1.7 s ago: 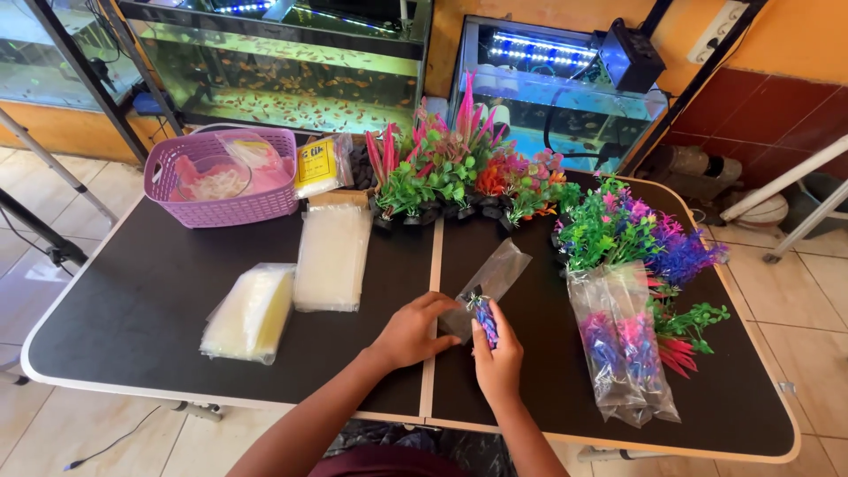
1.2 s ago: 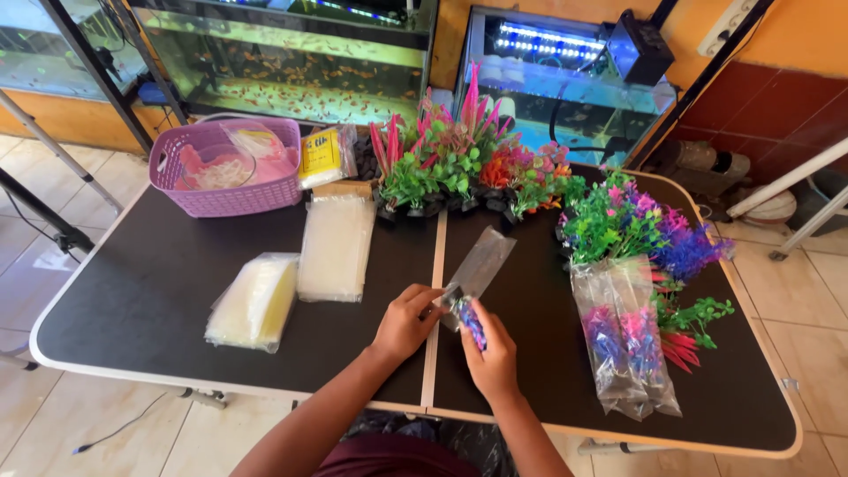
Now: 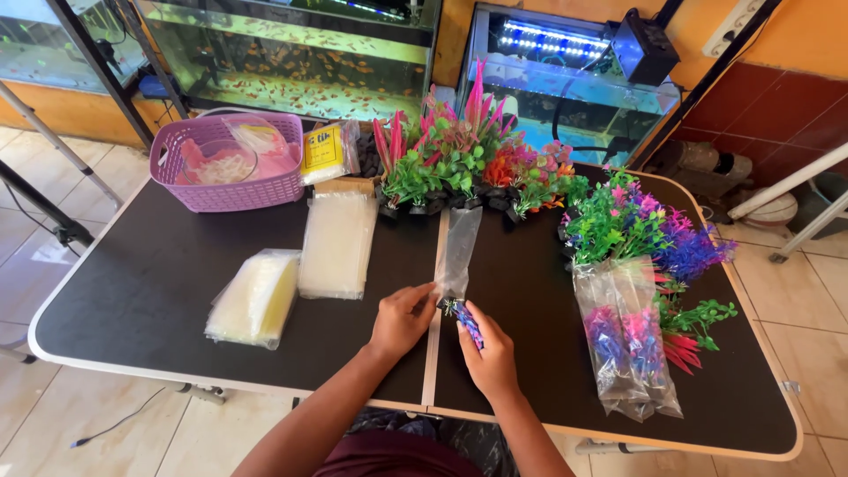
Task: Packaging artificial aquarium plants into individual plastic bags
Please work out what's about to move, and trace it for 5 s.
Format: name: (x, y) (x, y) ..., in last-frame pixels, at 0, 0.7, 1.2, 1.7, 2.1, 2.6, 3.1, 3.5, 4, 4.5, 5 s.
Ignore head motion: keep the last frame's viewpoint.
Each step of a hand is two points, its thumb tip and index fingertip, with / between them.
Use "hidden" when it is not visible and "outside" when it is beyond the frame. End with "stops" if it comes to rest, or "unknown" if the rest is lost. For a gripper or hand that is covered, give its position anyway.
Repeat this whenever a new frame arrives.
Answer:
purple and pink artificial plant: (469, 326) (476, 325) (465, 331) (461, 334) (466, 331) (471, 333) (464, 335) (457, 338) (451, 342) (455, 333) (459, 329)
long clear plastic bag: (457, 252) (450, 256) (453, 249) (460, 257) (459, 256) (448, 259) (442, 261) (427, 254) (406, 257) (405, 265) (421, 262)
left hand: (435, 298)/(435, 285) (439, 307)/(443, 292) (435, 305)/(441, 292) (437, 307)/(442, 290) (442, 311)/(444, 287) (453, 326)/(459, 299) (436, 289)/(409, 258) (443, 303)/(413, 255) (439, 299)/(454, 288) (439, 298)/(441, 275) (447, 304)/(451, 294)
right hand: (461, 327)/(467, 304) (469, 327)/(479, 311) (461, 330)/(469, 316) (454, 332)/(460, 318) (460, 326)/(469, 317) (465, 324)/(471, 320) (454, 330)/(464, 323) (445, 339)/(458, 326) (444, 339)/(447, 323) (449, 332)/(457, 324) (454, 330)/(462, 324)

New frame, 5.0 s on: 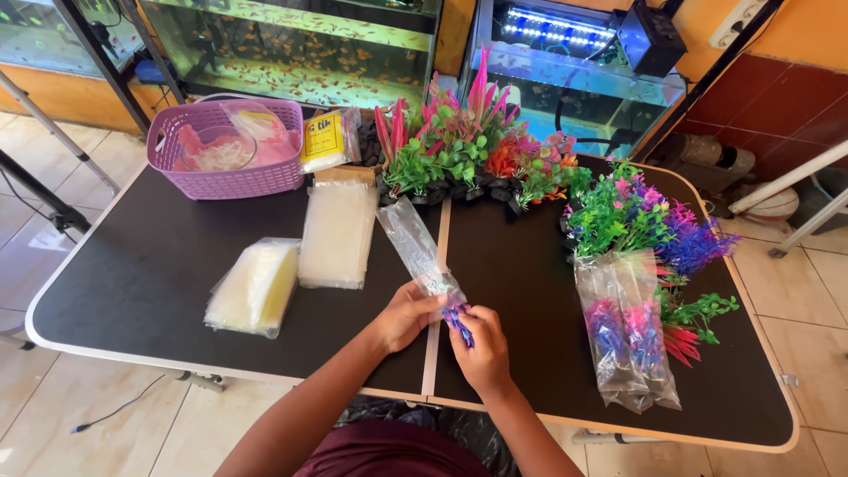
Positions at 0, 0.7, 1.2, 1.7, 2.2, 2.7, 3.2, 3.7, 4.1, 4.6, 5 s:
purple and pink artificial plant: (458, 322) (456, 312) (462, 309) (459, 307) (453, 309) (443, 304) (440, 303) (442, 301) (438, 293) stops
long clear plastic bag: (421, 254) (417, 256) (426, 255) (427, 262) (418, 260) (418, 266) (421, 261) (427, 265) (419, 268) stops
left hand: (447, 297)/(451, 286) (442, 287)/(442, 276) (454, 307)/(452, 287) (449, 297)/(451, 288) (447, 299)/(448, 287) (432, 280)/(444, 273) (419, 275)/(445, 273) (447, 310)/(456, 286) (439, 290)/(447, 277) (444, 297)/(452, 290) (445, 300)/(450, 287)

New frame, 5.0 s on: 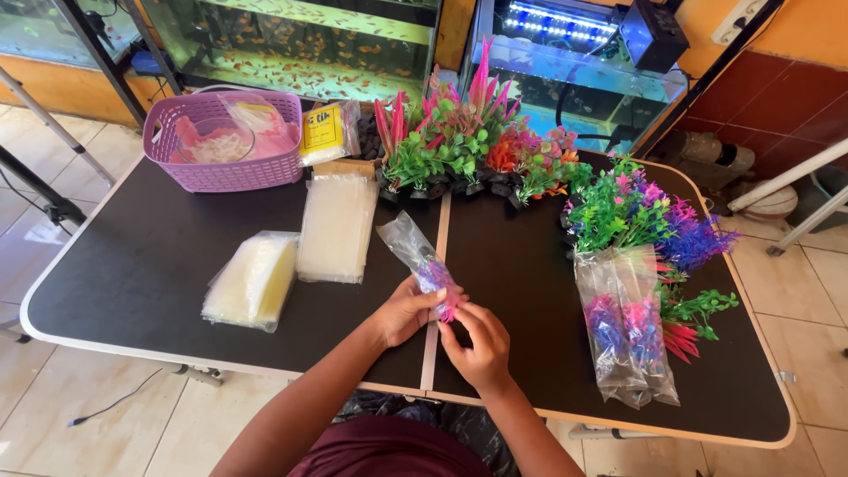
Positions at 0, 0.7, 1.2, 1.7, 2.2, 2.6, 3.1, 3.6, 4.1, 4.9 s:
purple and pink artificial plant: (436, 284) (437, 281) (430, 272) (426, 270) (430, 275) (427, 272) (429, 267) (425, 270) (423, 274) (418, 268)
left hand: (444, 294)/(449, 281) (447, 284)/(444, 276) (457, 292)/(444, 278) (443, 280)/(437, 271) (426, 266)/(436, 265) (428, 266)/(433, 264) (446, 281)/(442, 272) (410, 251)/(444, 265) (417, 259)/(422, 259) (411, 254)/(409, 249)
right hand: (444, 319)/(453, 309) (453, 311)/(449, 308) (448, 315)/(449, 324) (453, 321)/(452, 310) (450, 327)/(441, 302) (450, 331)/(444, 305) (442, 329)/(444, 309) (450, 330)/(439, 309) (444, 329)/(437, 302) (447, 319)/(451, 292)

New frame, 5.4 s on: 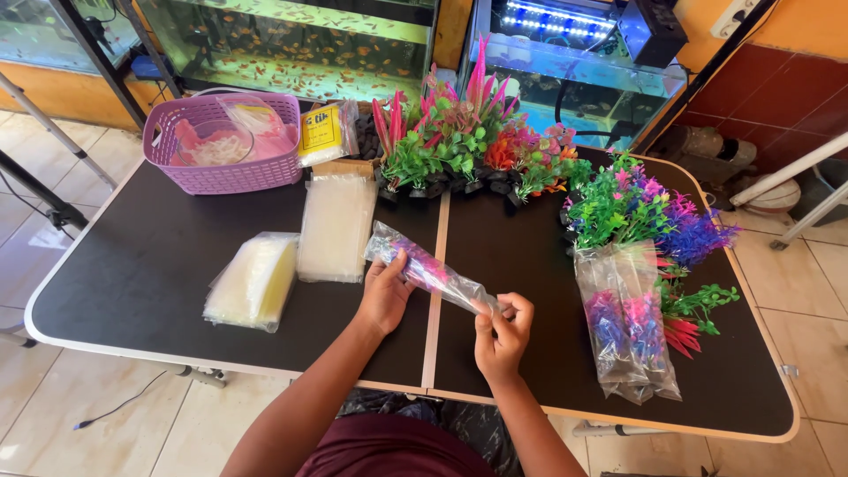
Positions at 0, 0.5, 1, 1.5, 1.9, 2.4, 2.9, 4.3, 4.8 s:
purple and pink artificial plant: (416, 261) (420, 261) (419, 260) (434, 271) (432, 268) (444, 287) stops
long clear plastic bag: (432, 270) (429, 267) (431, 266) (453, 276) (450, 272) (460, 291) (463, 288) (452, 285) (452, 284)
left hand: (404, 249)/(398, 256) (412, 252)/(399, 255) (412, 250)/(397, 255) (411, 252)/(385, 242) (405, 249)/(383, 243) (427, 271)/(396, 258) (432, 276)/(422, 253) (443, 292)/(435, 275) (438, 289)/(435, 270)
right hand: (480, 314)/(474, 301) (513, 302)/(485, 287) (493, 302)/(494, 280) (543, 295)/(517, 280) (517, 291)/(514, 287) (528, 298)/(523, 306) (538, 294)/(560, 292) (449, 297)/(482, 278) (445, 303)/(486, 269)

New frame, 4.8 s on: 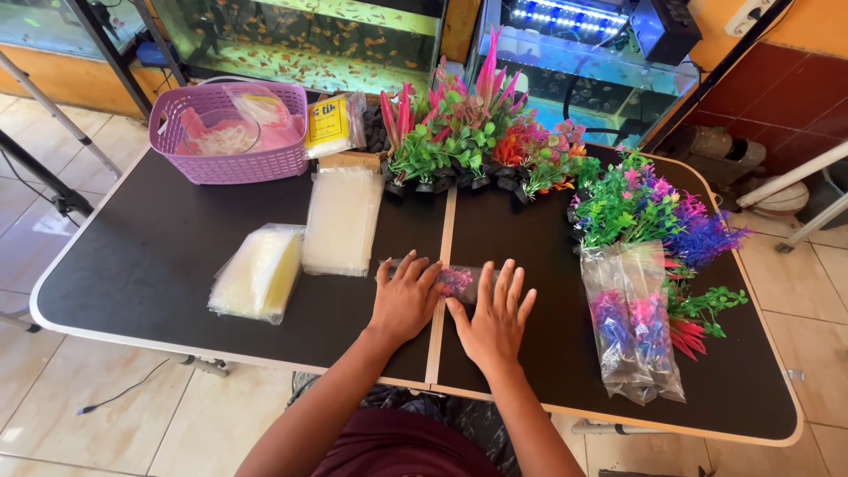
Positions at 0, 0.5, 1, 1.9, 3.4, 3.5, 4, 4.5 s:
purple and pink artificial plant: (449, 280) (451, 284) (449, 280) (447, 283) (448, 273) (452, 274) (451, 284) (470, 286)
long clear plastic bag: (456, 281) (456, 287) (456, 283) (453, 284) (446, 253) (450, 255) (443, 263) (459, 260)
left hand: (442, 286)/(440, 266) (447, 291)/(445, 269) (446, 291)/(438, 261) (443, 291)/(431, 260) (453, 284)/(454, 277) (462, 290)/(458, 280) (469, 307)/(453, 283) (436, 287)/(425, 264)
right hand: (449, 300)/(491, 266) (438, 308)/(472, 271) (453, 294)/(497, 276) (448, 315)/(468, 274) (449, 330)/(474, 275) (447, 333)/(481, 274) (450, 329)/(474, 287) (476, 322)/(488, 284)

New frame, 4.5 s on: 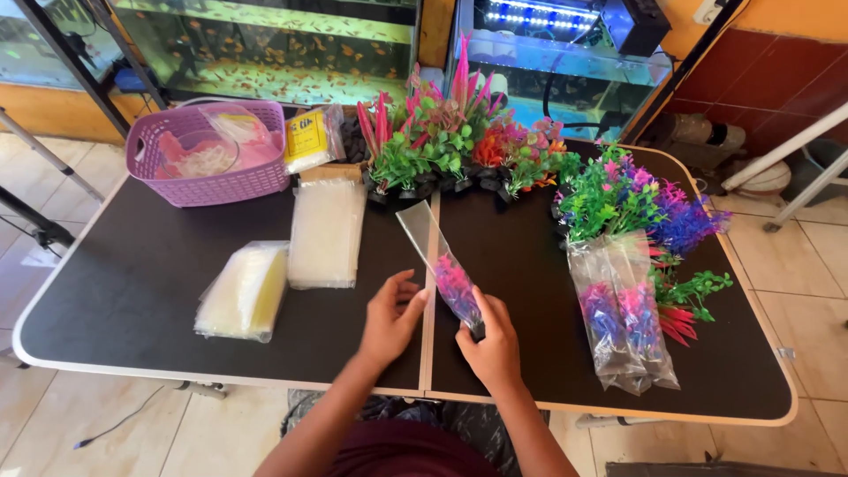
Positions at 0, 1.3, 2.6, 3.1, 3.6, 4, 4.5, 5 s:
purple and pink artificial plant: (457, 291) (628, 308) stops
long clear plastic bag: (444, 266) (624, 287) (628, 296) stops
small clear plastic bag: hidden hidden hidden hidden hidden hidden (267, 248) (398, 281)
left hand: (424, 295)/(411, 273) (420, 317)/(411, 291) (418, 319)/(411, 295) (418, 319)/(410, 293) (402, 300)/(404, 292) (280, 263)/(262, 246) (273, 232)/(275, 230) (383, 264)/(392, 257)
right hand: (466, 326)/(475, 287) (613, 338)/(640, 311) (471, 313)/(474, 311) (437, 327)/(450, 298) (439, 329)/(451, 297) (437, 330)/(451, 297) (436, 332)/(451, 301) (432, 339)/(455, 289)

